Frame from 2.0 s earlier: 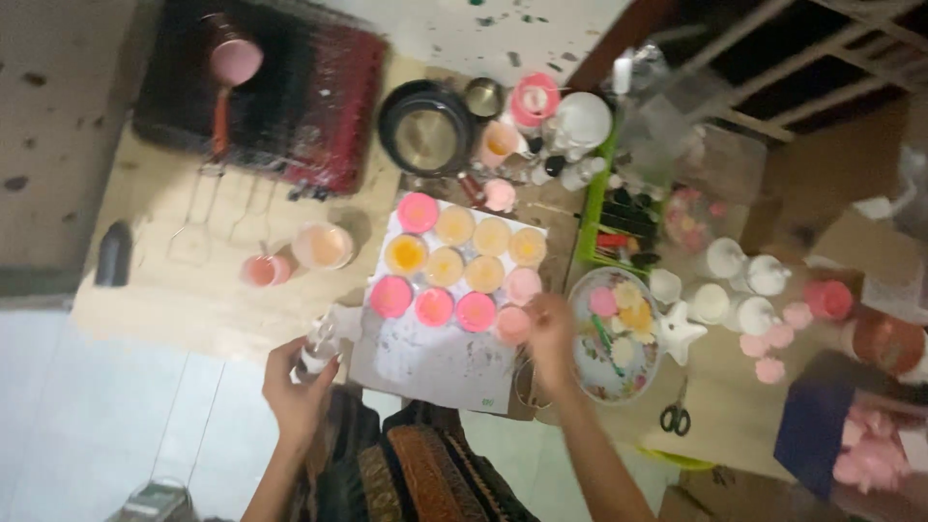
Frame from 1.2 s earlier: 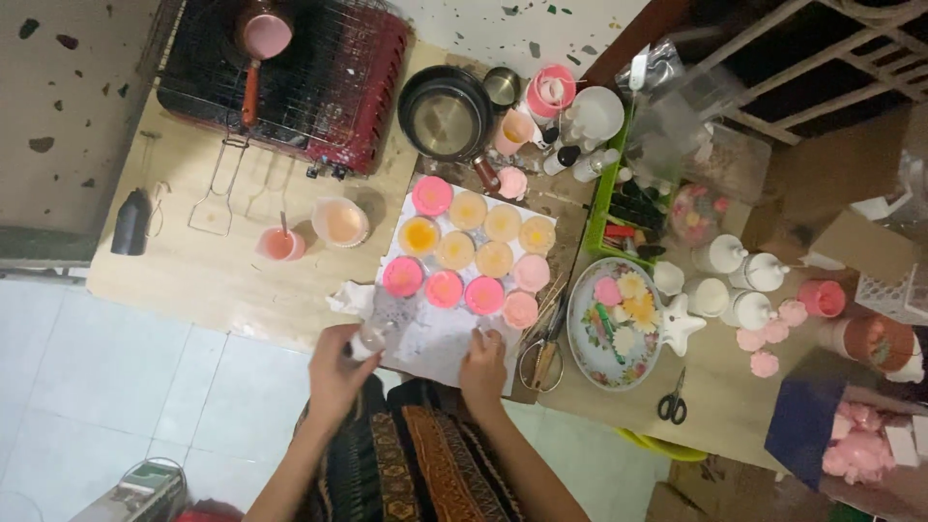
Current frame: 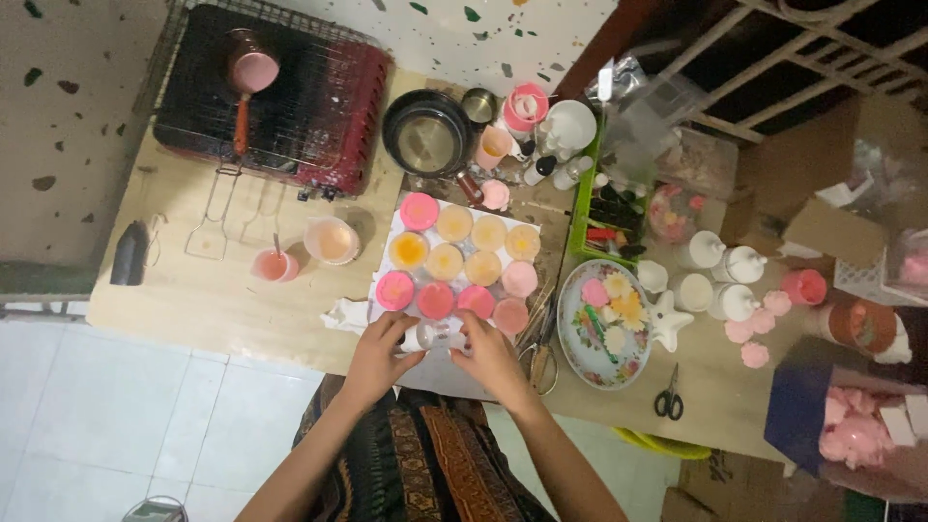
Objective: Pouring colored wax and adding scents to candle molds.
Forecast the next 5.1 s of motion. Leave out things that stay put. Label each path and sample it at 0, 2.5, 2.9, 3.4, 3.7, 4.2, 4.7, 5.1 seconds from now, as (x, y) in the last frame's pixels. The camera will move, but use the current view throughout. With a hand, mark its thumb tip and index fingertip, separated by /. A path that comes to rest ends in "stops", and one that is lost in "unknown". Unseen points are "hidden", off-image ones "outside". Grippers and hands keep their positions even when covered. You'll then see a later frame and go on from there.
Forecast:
small metal stirring spoon: (277, 251) (277, 251) (277, 251) (273, 244) (247, 259) (275, 259) (316, 222) (311, 226)
crumpled white tissue: (345, 315) (345, 315) (345, 315) (345, 315) (345, 315) (342, 294) hidden hidden
right hand: (453, 349)/(460, 313) (501, 407)/(501, 393) (498, 384)/(503, 370) (285, 240)/(285, 222) (269, 264)/(266, 260) (304, 273)/(294, 258) (339, 244)/(331, 230) (336, 240)/(332, 230)

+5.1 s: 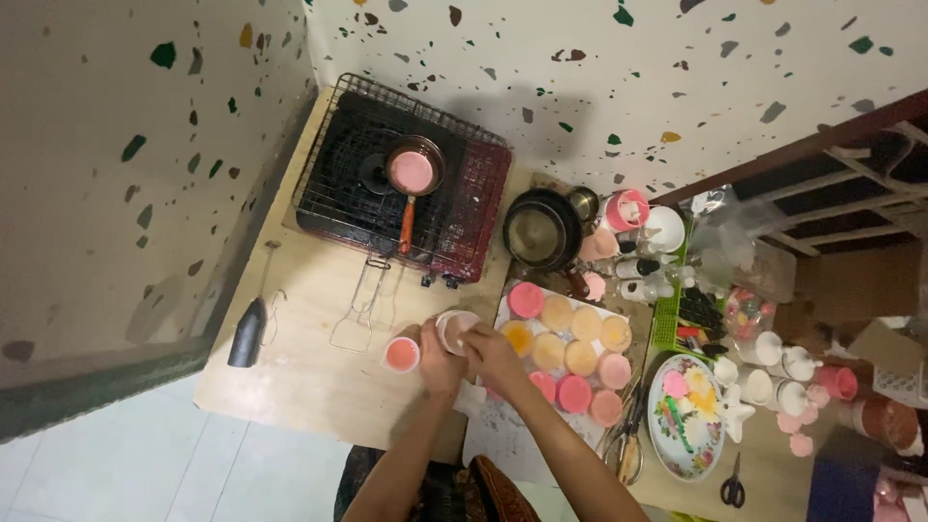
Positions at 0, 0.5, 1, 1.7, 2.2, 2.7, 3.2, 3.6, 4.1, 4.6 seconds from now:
plastic cup of peach wax: (458, 332) (512, 369) (565, 408) (597, 436) (618, 441) stops
small metal stirring spoon: (461, 336) (510, 379) hidden hidden (610, 439) (617, 443) (608, 447) (617, 444) (605, 445) (610, 439)
left hand: (470, 339)/(434, 315) (523, 390)/(494, 344) (573, 439)/(568, 381) (600, 474)/(609, 415) (622, 477)/(634, 416) (623, 480)/(642, 422) (625, 480)/(640, 420) (623, 480)/(638, 419) stops
right hand: (471, 345)/(465, 334) (541, 404)/(537, 391) (619, 461)/(619, 447) (655, 500)/(657, 488) (690, 507)/(690, 495) (692, 509)/(695, 503) (696, 510)/(697, 501) (695, 505)/(695, 495) (695, 504)/(695, 492) (694, 503)/(691, 489)

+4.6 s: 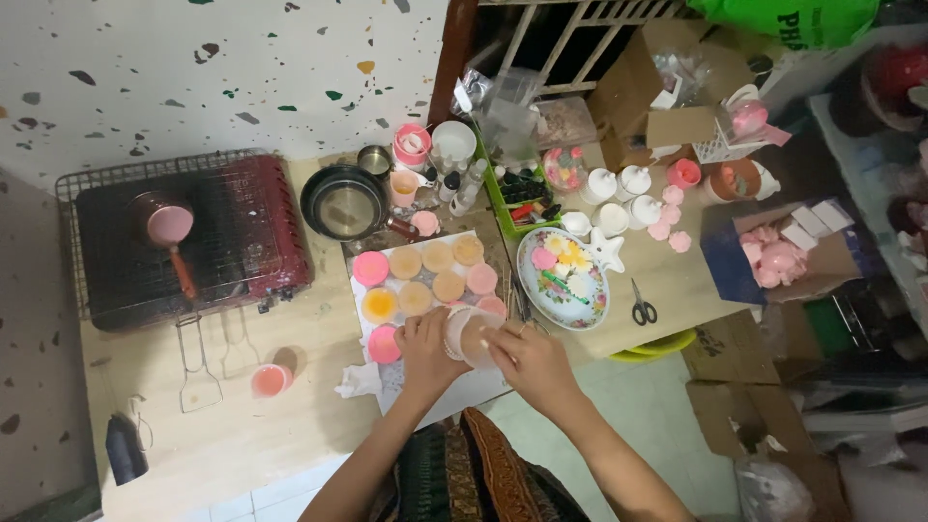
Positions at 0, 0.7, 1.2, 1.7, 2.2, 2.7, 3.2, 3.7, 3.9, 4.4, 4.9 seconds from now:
left hand: (477, 363)/(448, 310) (475, 355)/(443, 306) (471, 352)/(439, 305) (469, 350)/(436, 305) stops
right hand: (492, 351)/(487, 342) (488, 347)/(485, 339) (486, 350)/(484, 342) (484, 348)/(483, 340) (478, 354)/(477, 343) (481, 351)/(478, 340) (478, 348)/(478, 340) (478, 342)/(478, 335) stops

